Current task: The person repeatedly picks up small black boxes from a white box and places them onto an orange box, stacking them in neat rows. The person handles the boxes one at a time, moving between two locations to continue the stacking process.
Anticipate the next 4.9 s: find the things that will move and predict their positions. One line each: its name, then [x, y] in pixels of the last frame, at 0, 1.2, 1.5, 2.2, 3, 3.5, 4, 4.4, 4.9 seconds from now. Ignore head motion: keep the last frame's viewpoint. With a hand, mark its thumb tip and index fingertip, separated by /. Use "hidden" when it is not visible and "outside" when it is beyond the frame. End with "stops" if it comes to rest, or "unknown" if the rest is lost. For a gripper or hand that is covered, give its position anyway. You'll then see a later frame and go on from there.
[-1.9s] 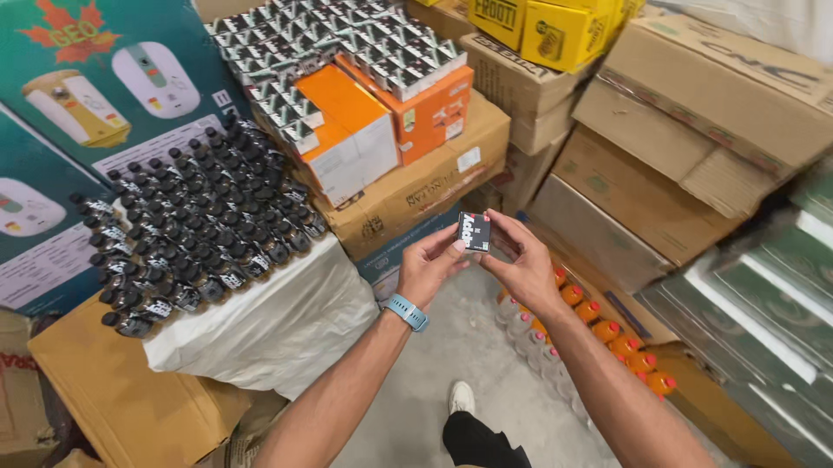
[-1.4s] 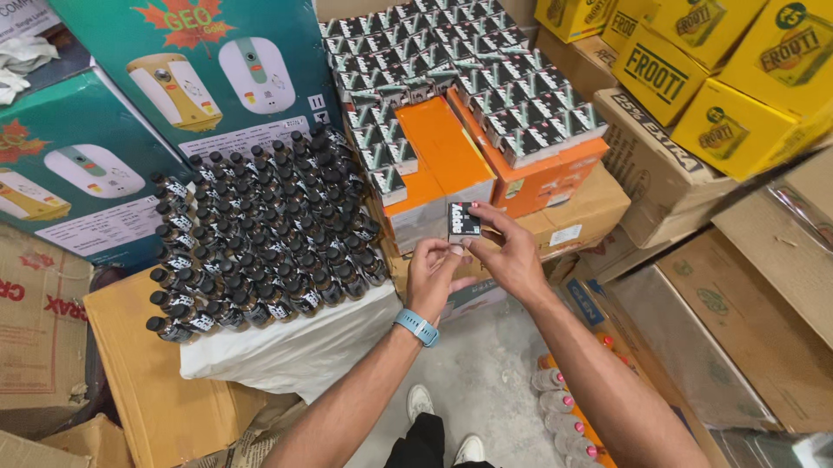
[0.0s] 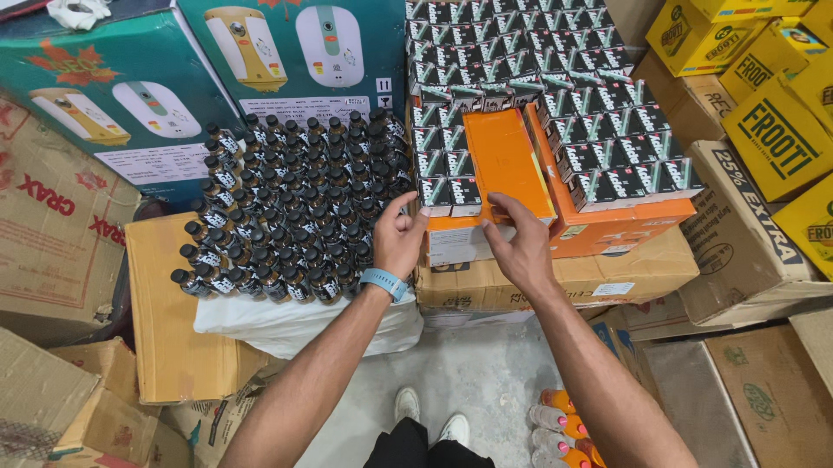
left hand: [424, 212]/[417, 195] outside outside unknown
right hand: [486, 223]/[490, 195] outside outside unknown

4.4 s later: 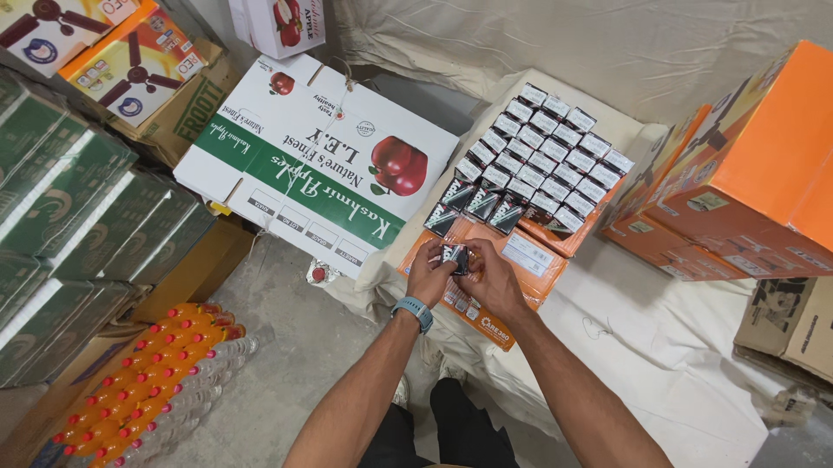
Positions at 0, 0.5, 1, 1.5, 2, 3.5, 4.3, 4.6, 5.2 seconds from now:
small black Appy carton: [456, 259] [371, 243] [53, 425] outside outside outside outside stops
left hand: [454, 265]/[440, 242] [371, 251]/[356, 217] [92, 420]/[61, 378] outside outside outside outside outside outside
right hand: [455, 278]/[466, 244] [381, 267]/[387, 214] [107, 433]/[78, 370] outside outside outside outside outside outside

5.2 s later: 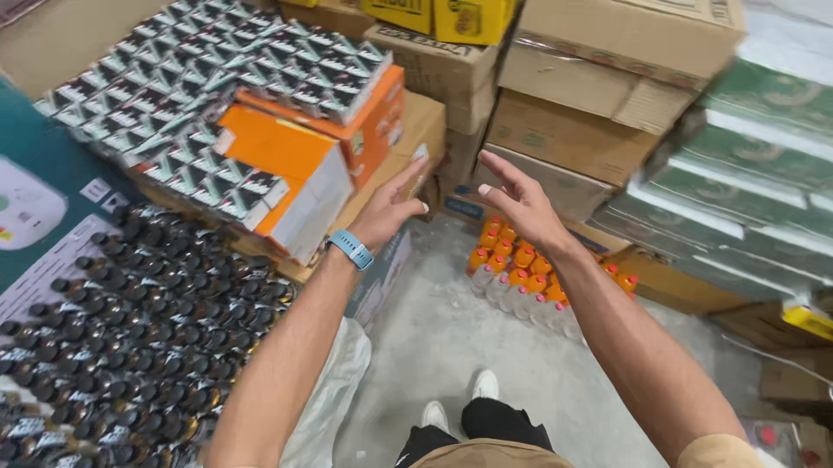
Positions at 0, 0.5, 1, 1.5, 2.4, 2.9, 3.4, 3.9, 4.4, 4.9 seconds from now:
small black Appy carton: hidden hidden outside outside outside outside outside outside outside [562, 216]
left hand: [428, 209]/[429, 155] [752, 356]/[809, 297] outside outside outside outside outside outside outside/[812, 281] [550, 230]/[529, 214]
right hand: [479, 189]/[480, 149] outside outside outside outside outside outside outside outside [577, 240]/[567, 191]

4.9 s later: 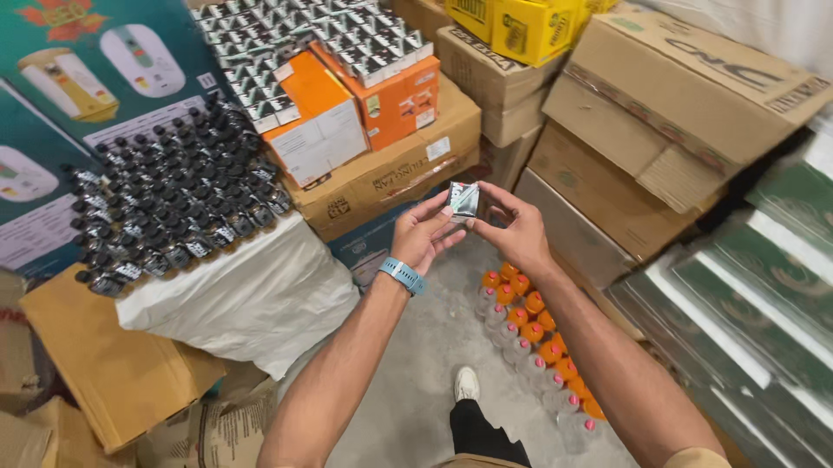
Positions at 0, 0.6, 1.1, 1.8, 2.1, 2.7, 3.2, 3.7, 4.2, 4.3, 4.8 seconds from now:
small black Appy carton: [463, 200] [349, 125] [309, 98] [287, 88] stops
left hand: [451, 209]/[448, 193] [344, 131]/[339, 130] [333, 79]/[308, 99] [313, 54]/[293, 80] [315, 71]/[292, 83] [333, 128]/[333, 90] [409, 217]/[448, 173] outside/[707, 466] outside outside unknown
right hand: [469, 226]/[481, 183] [359, 139]/[353, 103] [323, 114]/[313, 90] [303, 103]/[294, 90] [307, 99]/[295, 78] [353, 100]/[352, 81] [477, 235]/[503, 203] outside outside outside unknown

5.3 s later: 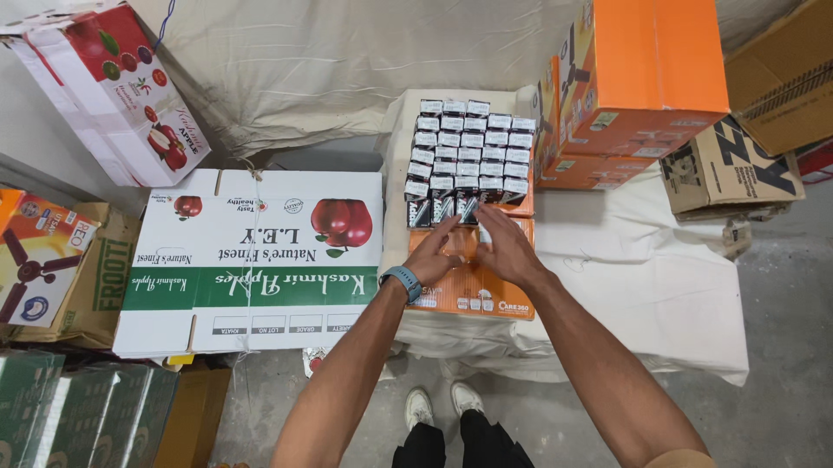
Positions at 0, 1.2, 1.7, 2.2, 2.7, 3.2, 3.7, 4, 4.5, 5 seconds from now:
small black Appy carton: [467, 208] [455, 223] [362, 243] outside outside hidden hidden hidden hidden hidden
left hand: [462, 264]/[460, 217] [450, 235]/[439, 217] [365, 260]/[342, 241] outside outside outside unknown
right hand: [480, 248]/[473, 212] [463, 244]/[458, 201] [381, 273]/[362, 218] outside outside unknown

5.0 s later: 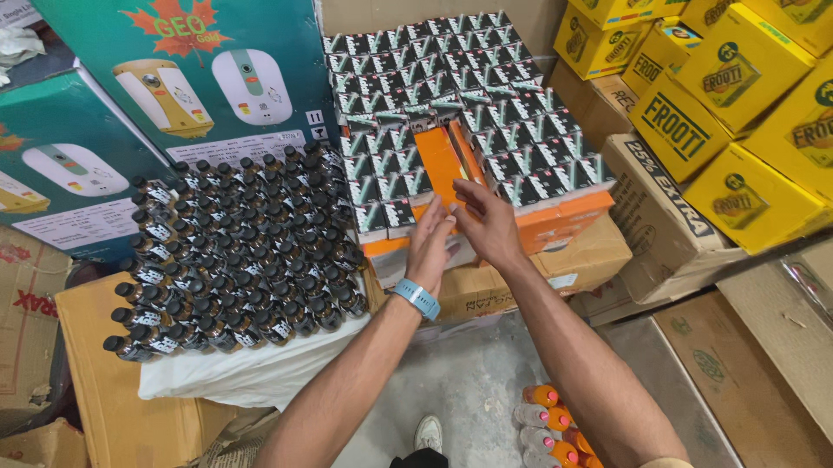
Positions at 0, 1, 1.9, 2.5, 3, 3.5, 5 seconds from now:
left hand: [454, 221]/[438, 196] outside unknown
right hand: [453, 208]/[454, 180] outside unknown

